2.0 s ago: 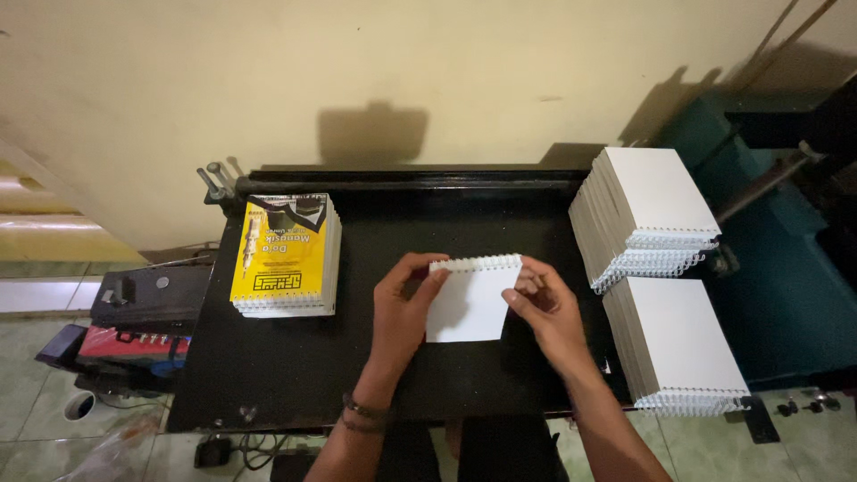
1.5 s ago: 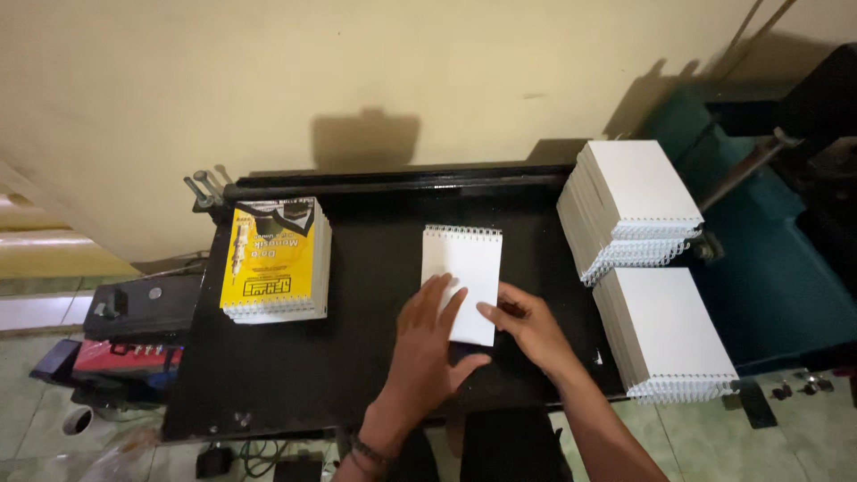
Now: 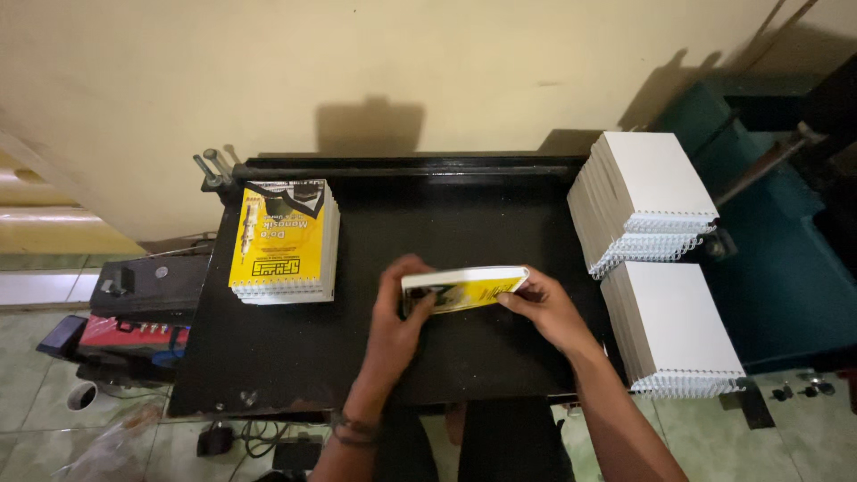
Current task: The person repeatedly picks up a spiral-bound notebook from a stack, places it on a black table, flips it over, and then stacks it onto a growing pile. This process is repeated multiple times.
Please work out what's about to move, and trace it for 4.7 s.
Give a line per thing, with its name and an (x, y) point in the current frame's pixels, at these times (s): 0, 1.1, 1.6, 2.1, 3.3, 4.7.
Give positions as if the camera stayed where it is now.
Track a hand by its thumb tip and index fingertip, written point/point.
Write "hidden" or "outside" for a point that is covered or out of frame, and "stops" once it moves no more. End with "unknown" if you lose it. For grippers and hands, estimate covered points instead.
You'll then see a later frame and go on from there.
spiral notebook with yellow cover and white pages: (465, 291) (357, 305) (281, 204) (279, 219) (277, 225) (274, 225)
left hand: (430, 295)/(419, 259) (326, 248)/(338, 235) (208, 284)/(211, 269) (236, 286)/(219, 266) (229, 291)/(223, 273) (418, 328)/(421, 304)
right hand: (498, 301)/(495, 276) (393, 261)/(367, 238) (302, 144)/(298, 134) (309, 171)/(316, 163) (314, 174)/(313, 169) (695, 393)/(706, 371)

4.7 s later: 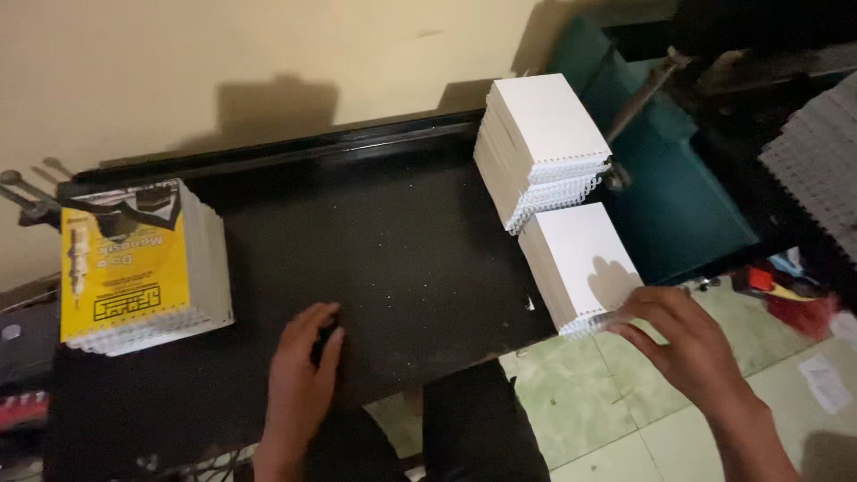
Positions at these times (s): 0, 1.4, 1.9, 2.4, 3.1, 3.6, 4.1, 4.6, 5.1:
spiral notebook with yellow cover and white pages: (589, 261) (371, 322) (378, 312) (386, 300) (383, 281) (371, 258) (356, 200) stops
left hand: (338, 334)/(336, 307) (356, 333)/(344, 302) (368, 317)/(369, 292) (371, 332)/(364, 309) (385, 334)/(320, 293) (373, 311)/(330, 262) (360, 242)/(316, 201) (358, 241)/(312, 198) (355, 241)/(316, 204)
right hand: (613, 331)/(620, 308) (383, 314)/(362, 295) (398, 310)/(379, 284) (396, 287)/(379, 261) (428, 272)/(432, 244) (396, 307)/(407, 251) (375, 244)/(388, 197) stops

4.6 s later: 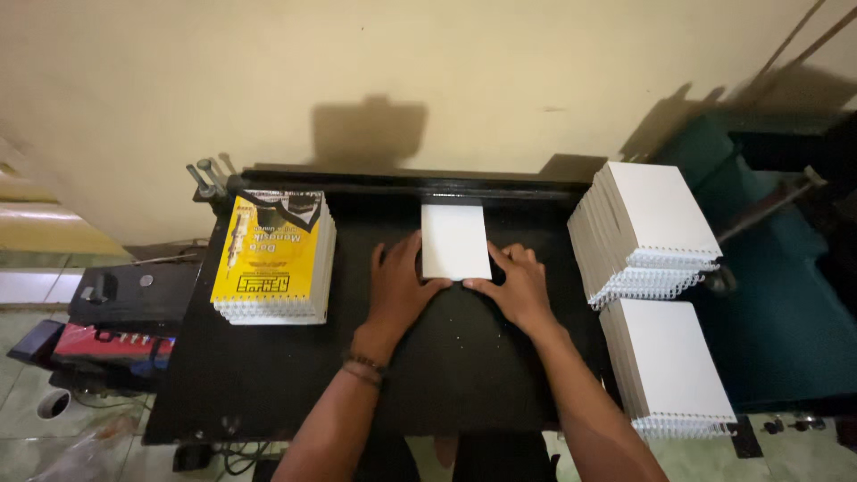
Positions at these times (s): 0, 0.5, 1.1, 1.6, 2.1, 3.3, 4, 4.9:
spiral notebook with yellow cover and white pages: (454, 240) (454, 241) (456, 242) (458, 241) (458, 241) (474, 332) (470, 306) (422, 313)
left hand: (453, 278)/(422, 230) (449, 277)/(422, 235) (451, 281)/(422, 238) (453, 279)/(423, 238) (454, 279)/(423, 237) (453, 317)/(455, 301) (455, 359)/(446, 302) (402, 340)/(386, 304)
right hand: (466, 282)/(487, 244) (467, 282)/(487, 243) (468, 284)/(488, 244) (469, 282)/(490, 245) (469, 285)/(488, 246) (501, 339)/(512, 293) (489, 319)/(485, 304) (566, 293)/(594, 280)

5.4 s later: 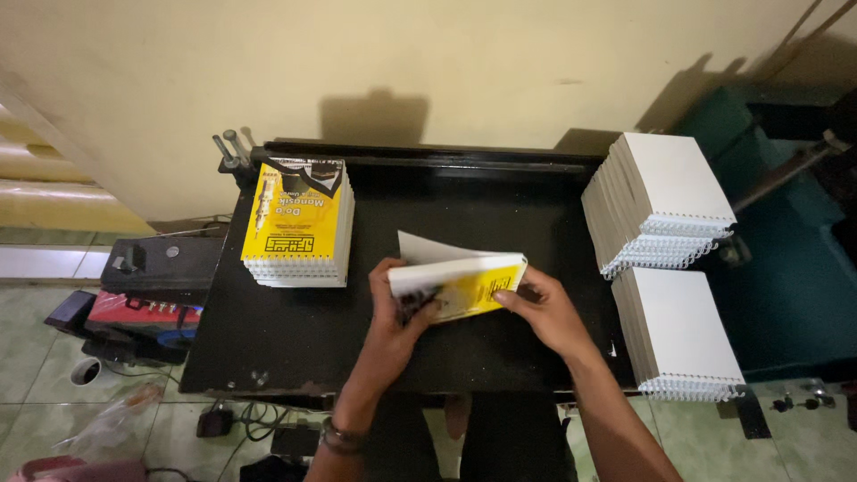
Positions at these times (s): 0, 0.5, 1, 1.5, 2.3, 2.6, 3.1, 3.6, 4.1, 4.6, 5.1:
spiral notebook with yellow cover and white pages: (458, 285) (464, 288) (463, 288) (359, 288) (313, 188) (296, 193) stops
left hand: (434, 302)/(409, 262) (428, 295)/(418, 285) (419, 306)/(422, 265) (317, 246)/(308, 225) (257, 260)/(242, 238) (251, 261)/(232, 239) (255, 257)/(238, 241) (254, 260)/(242, 247) (243, 237)/(245, 221) (219, 258)/(201, 245) (455, 316)/(454, 294)
right hand: (493, 300)/(492, 278) (502, 294)/(500, 276) (500, 271)/(499, 219) (376, 247)/(348, 224) (329, 157)/(338, 140) (314, 157)/(321, 139) (319, 162)/(324, 145) (323, 164)/(327, 145) (301, 219)/(338, 205) (336, 240)/(374, 213) (659, 353)/(663, 334)

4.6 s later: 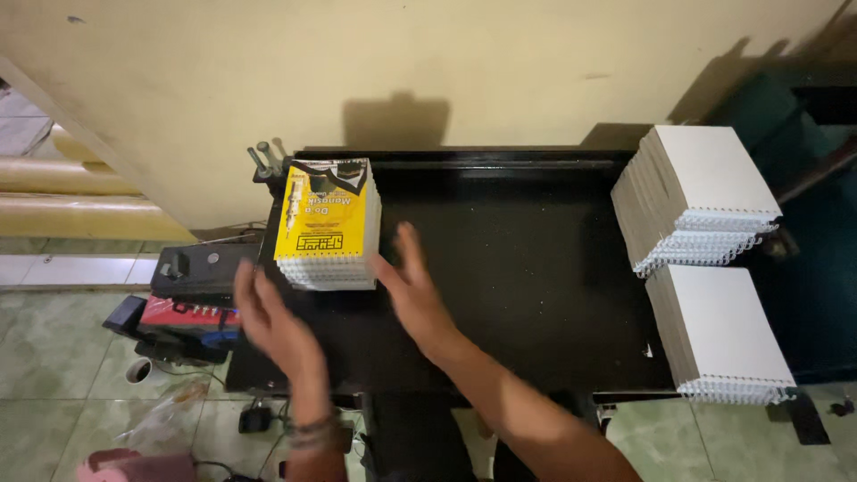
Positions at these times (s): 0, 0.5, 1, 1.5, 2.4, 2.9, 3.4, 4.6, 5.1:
spiral notebook with yellow cover and white pages: (727, 325) (727, 325) (730, 330) (741, 344) (503, 333) (507, 340) (506, 344) (504, 294) (502, 230)
left hand: (259, 276)/(242, 263) (483, 327)/(481, 304) (478, 325)/(480, 302) (473, 318)/(481, 299) (480, 326)/(489, 307) (508, 343)/(516, 320) (508, 347)/(515, 327) (495, 349)/(466, 294) (497, 271)/(472, 228)
right hand: (366, 256)/(401, 228) (699, 364)/(703, 344) (722, 411)/(724, 388) (816, 316)/(805, 307) (545, 326)/(526, 299) (544, 333)/(533, 315) (542, 339)/(534, 319) (513, 343)/(535, 296) (511, 278)/(532, 230)

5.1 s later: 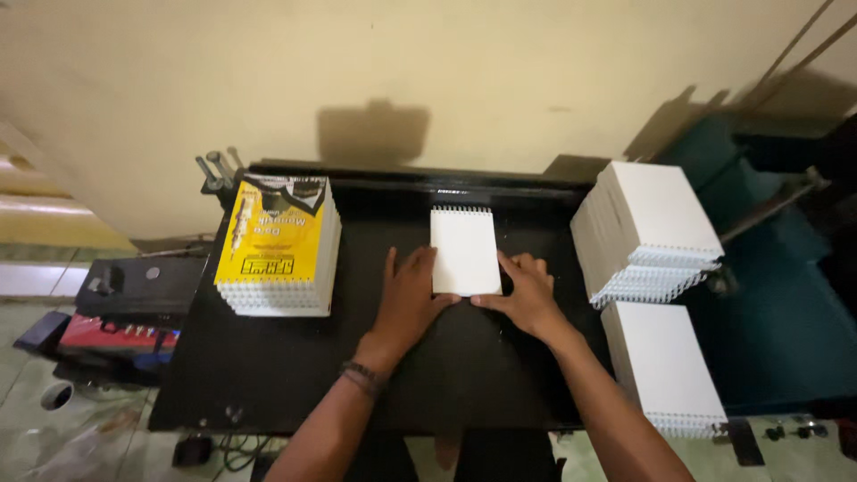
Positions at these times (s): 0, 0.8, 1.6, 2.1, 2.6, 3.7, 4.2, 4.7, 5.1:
spiral notebook with yellow cover and white pages: (465, 252) (463, 237) (465, 238) (465, 238) (465, 238) (468, 298) (476, 318) (465, 302) (448, 306)
left hand: (458, 294)/(435, 248) (458, 273)/(430, 232) (459, 273)/(432, 235) (459, 275)/(432, 234) (456, 271)/(432, 233) (439, 265)/(424, 243) (444, 311)/(415, 266) (455, 336)/(451, 310) (434, 336)/(425, 306)
right hand: (472, 301)/(495, 252) (470, 279)/(495, 239) (472, 281)/(496, 241) (472, 280)/(495, 239) (472, 280)/(496, 238) (500, 277)/(511, 260) (490, 333)/(489, 304) (473, 342)/(503, 276) (558, 267)/(526, 261)

